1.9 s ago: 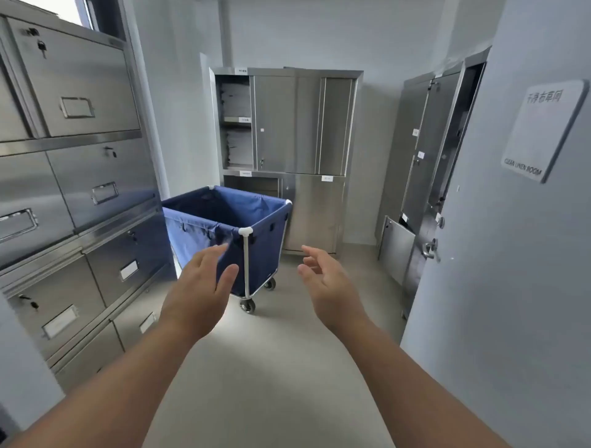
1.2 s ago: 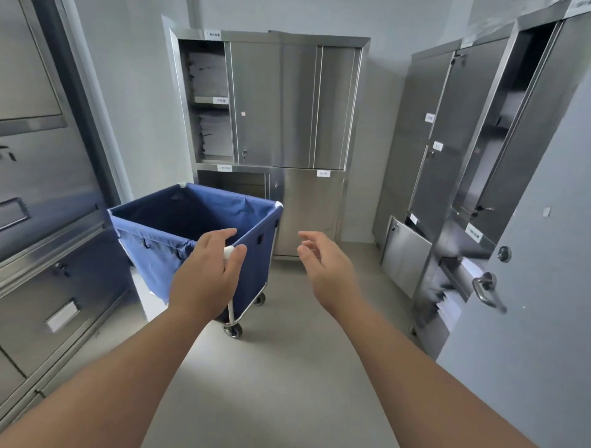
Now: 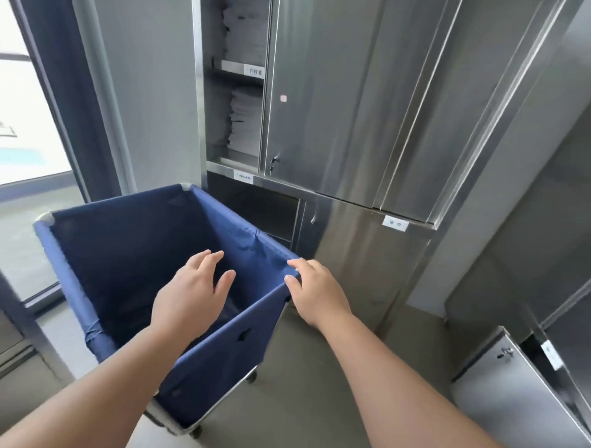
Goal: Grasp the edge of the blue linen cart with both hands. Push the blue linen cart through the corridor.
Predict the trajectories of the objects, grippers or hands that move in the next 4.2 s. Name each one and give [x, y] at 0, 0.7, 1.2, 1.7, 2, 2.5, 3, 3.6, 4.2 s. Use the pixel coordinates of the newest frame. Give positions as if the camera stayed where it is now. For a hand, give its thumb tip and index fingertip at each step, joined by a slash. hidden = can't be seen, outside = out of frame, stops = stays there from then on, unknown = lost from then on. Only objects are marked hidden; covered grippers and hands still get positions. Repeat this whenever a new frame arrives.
blue linen cart: [171, 286] [171, 286] [171, 286] [173, 283] [175, 282] [177, 286] [178, 305] [193, 318] [197, 344]
left hand: [229, 270]/[220, 251] [230, 265]/[211, 261] [219, 305]/[194, 298] [236, 313]/[208, 310] [237, 313]/[208, 311] [247, 320]/[215, 318] [278, 334]/[245, 335] [306, 351]/[272, 359] [344, 357]/[311, 369]
right hand: [291, 273]/[290, 261] [263, 247]/[257, 237] [248, 280]/[244, 264] [249, 300]/[243, 285] [248, 304]/[241, 289] [257, 311]/[249, 298] [285, 319]/[270, 309] [312, 337]/[295, 325] [343, 341]/[319, 332]

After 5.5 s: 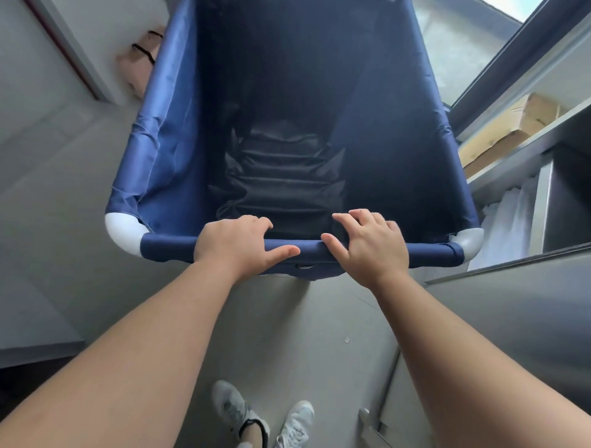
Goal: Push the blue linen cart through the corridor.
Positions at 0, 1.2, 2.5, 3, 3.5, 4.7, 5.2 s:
blue linen cart: [291, 129] [292, 91] [243, 52] [215, 35] [158, 4] outside outside
left hand: [295, 245]/[271, 220] [327, 208]/[289, 219] [316, 135]/[279, 170] [299, 107]/[266, 148] [242, 76]/[220, 117] [139, 33]/[113, 57] [57, 0]/[41, 32]
right hand: [327, 232]/[339, 216] [344, 188]/[343, 176] [315, 116]/[308, 111] [293, 95]/[287, 95] [246, 68]/[244, 71] [156, 24]/[148, 28] outside

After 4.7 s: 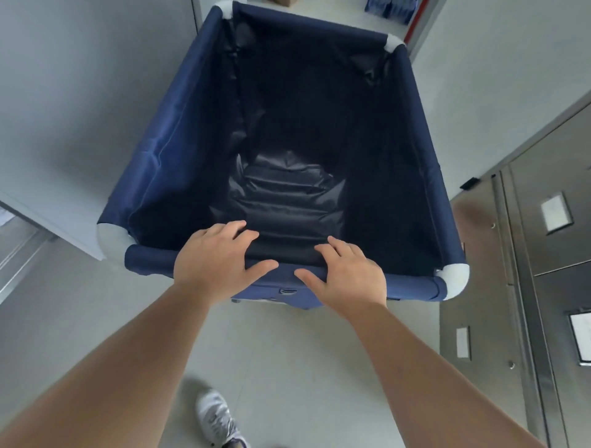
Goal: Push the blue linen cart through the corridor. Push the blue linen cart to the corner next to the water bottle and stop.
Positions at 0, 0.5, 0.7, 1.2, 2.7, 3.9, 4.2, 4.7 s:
blue linen cart: [294, 157] [298, 88] [302, 70] [309, 31] outside outside outside outside
left hand: [272, 259]/[252, 236] [283, 171]/[265, 166] [285, 144]/[268, 146] [294, 90]/[277, 101] [311, 1]/[300, 10] outside outside outside
right hand: [300, 268]/[318, 247] [305, 179]/[320, 169] [307, 154]/[321, 150] [312, 99]/[325, 102] [322, 4]/[333, 15] outside outside outside

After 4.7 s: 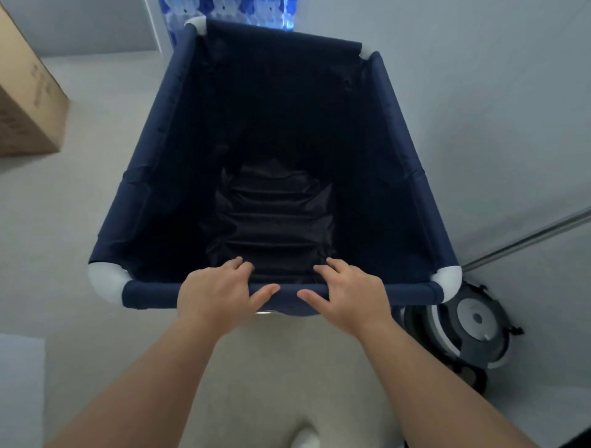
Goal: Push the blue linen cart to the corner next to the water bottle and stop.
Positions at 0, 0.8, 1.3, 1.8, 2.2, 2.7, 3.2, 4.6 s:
blue linen cart: [277, 168] [291, 100] [288, 63] [294, 42] [286, 27] [273, 16] [282, 21] [320, 40]
left hand: [274, 283]/[250, 269] [279, 179]/[259, 181] [285, 134]/[262, 148] [295, 105]/[273, 120] [298, 86]/[275, 106] [300, 71]/[280, 97] [319, 72]/[297, 98] [325, 89]/[296, 106]
right hand: [301, 287]/[316, 265] [300, 188]/[314, 187] [301, 156]/[311, 141] [311, 122]/[316, 121] [312, 105]/[315, 104] [315, 90]/[316, 94] [332, 88]/[337, 91] [349, 114]/[352, 111]

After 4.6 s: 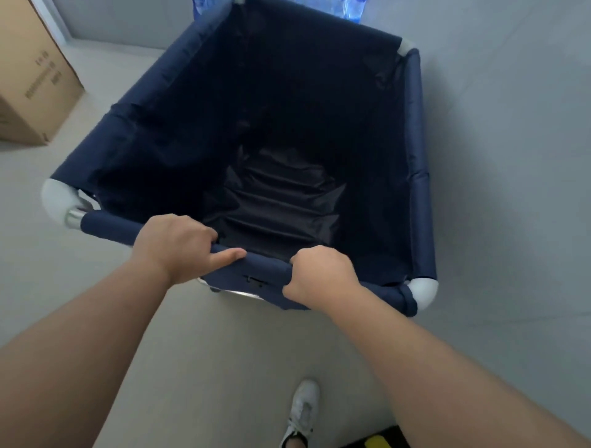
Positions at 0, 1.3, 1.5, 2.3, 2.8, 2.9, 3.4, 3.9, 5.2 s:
blue linen cart: [272, 152] [357, 138] [368, 135] [373, 131] [372, 124] [373, 122] [371, 113] [371, 116] [363, 119]
left hand: [242, 250]/[198, 254] [331, 251]/[321, 249] [364, 254]/[356, 253] [377, 226]/[354, 233] [365, 219]/[352, 227] [364, 215]/[352, 224] [364, 209]/[350, 217] [367, 208]/[351, 219] [369, 210]/[353, 222]
right hand: [294, 282]/[300, 280] [416, 257]/[407, 256] [442, 254]/[434, 252] [400, 265]/[396, 237] [398, 255]/[396, 223] [398, 249]/[393, 218] [395, 209]/[392, 214] [395, 211]/[391, 216] [395, 217]/[394, 217]

